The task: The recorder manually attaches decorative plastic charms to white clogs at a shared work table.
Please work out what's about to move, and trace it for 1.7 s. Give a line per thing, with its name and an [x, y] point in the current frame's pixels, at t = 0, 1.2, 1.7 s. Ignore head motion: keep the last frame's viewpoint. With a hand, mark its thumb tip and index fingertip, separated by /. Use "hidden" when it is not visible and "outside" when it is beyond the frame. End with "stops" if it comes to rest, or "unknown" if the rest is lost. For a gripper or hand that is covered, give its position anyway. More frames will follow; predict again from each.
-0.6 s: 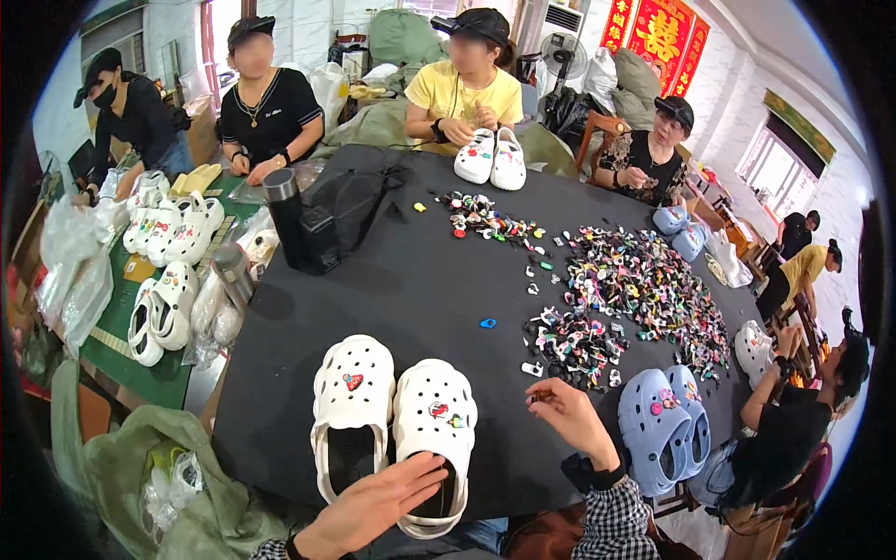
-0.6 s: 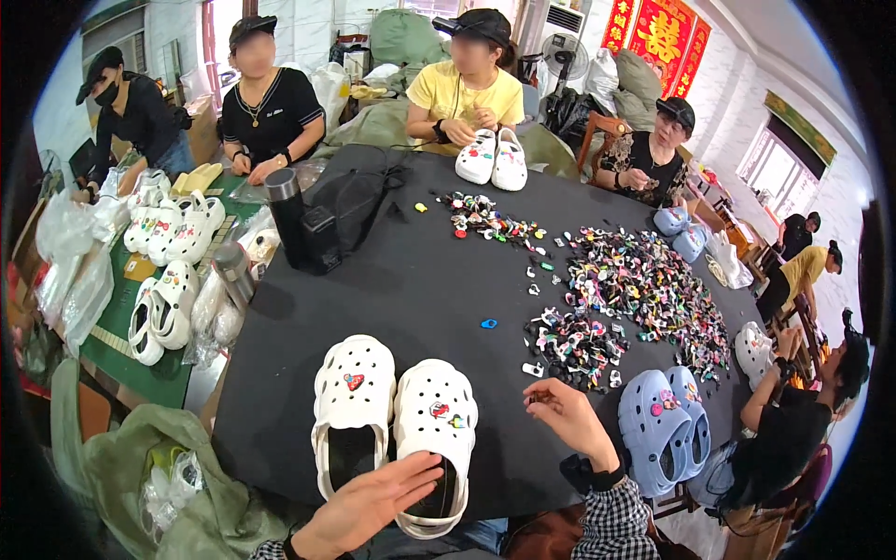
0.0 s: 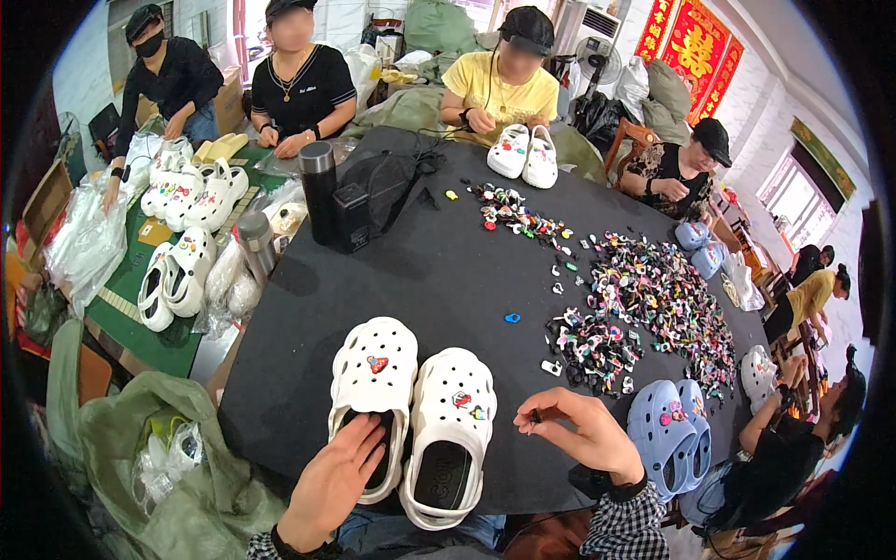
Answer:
small dark plastic charm: [535, 417] [400, 346] [412, 352]
left hand: [348, 446]/[367, 418] [387, 411]/[393, 388] [364, 389]/[387, 373]
right hand: [534, 427]/[523, 410] [405, 360]/[396, 344] [416, 355]/[402, 347]

